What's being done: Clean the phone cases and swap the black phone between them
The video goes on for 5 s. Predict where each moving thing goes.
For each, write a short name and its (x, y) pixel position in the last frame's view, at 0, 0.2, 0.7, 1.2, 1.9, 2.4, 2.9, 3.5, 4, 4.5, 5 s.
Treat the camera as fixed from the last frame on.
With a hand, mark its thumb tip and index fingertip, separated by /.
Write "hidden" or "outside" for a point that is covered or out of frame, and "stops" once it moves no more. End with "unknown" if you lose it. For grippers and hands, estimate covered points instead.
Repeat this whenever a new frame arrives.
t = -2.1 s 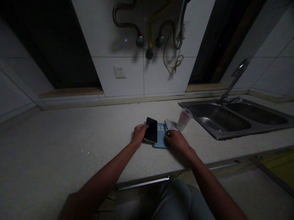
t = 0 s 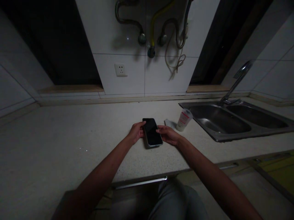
left hand: (146, 122)/(147, 125) (146, 123)/(147, 125) (145, 123)/(145, 126) (154, 131)/(152, 133) (154, 131)/(151, 134) (147, 123)/(144, 125) (145, 125)/(143, 125) (144, 125)/(142, 131) (129, 123)/(129, 125) (147, 125)/(140, 130) (147, 128)/(143, 131)
right hand: (156, 132)/(153, 129) (156, 131)/(154, 130) (157, 136)/(152, 131) (157, 132)/(155, 130) (157, 133)/(155, 130) (155, 139)/(151, 134) (153, 133)/(152, 134) (153, 133)/(153, 137) (165, 128)/(163, 129) (155, 132)/(155, 135) (153, 134)/(151, 129)

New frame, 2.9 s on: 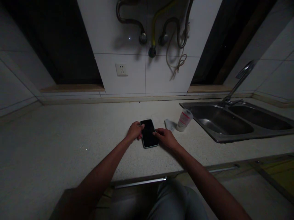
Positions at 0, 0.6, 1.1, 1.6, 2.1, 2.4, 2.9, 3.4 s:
black smartphone: (149, 133) (148, 135) (148, 135) (148, 135) (149, 131) (150, 125) (144, 129) (145, 128)
light blue phone case: (149, 134) (148, 136) (148, 136) (148, 135) (149, 132) (150, 127) (144, 129) (145, 129)
left hand: (145, 125)/(143, 125) (144, 125)/(142, 131) (129, 123)/(129, 124) (147, 125)/(140, 130) (147, 128)/(143, 130) (148, 121)/(147, 122) (142, 118)/(150, 124) (136, 118)/(150, 122)
right hand: (153, 133)/(152, 135) (153, 133)/(153, 137) (165, 129)/(163, 129) (155, 132)/(155, 135) (153, 134)/(151, 129) (155, 130)/(152, 124) (160, 126)/(157, 129) (156, 129)/(154, 134)

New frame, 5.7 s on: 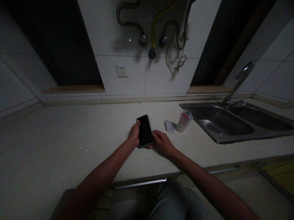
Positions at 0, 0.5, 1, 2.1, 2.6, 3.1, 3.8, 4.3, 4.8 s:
black smartphone: (145, 131) (146, 128) (145, 127) (146, 129) (147, 135) (132, 126) (131, 130) (131, 132) (131, 133)
light blue phone case: (145, 131) (147, 128) (147, 126) (149, 127) (152, 127) (157, 128) (152, 136) stops
right hand: (151, 134)/(150, 138) (153, 135)/(150, 134) (151, 135)/(147, 132) (154, 138)/(146, 128) (160, 133)/(152, 127) (163, 125)/(163, 125) (158, 136)/(158, 133) (158, 136)/(157, 132) (167, 131)/(167, 131)

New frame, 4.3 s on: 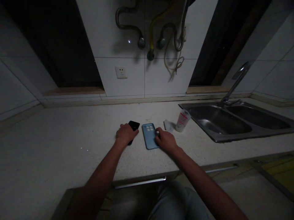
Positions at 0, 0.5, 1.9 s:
white folded wipe: (170, 126) (170, 126) (159, 133)
left hand: (137, 130)/(128, 127) (138, 129)/(128, 130) (160, 137)/(155, 123)
right hand: (157, 136)/(156, 132) (166, 130)/(166, 131) (162, 123)/(162, 129)

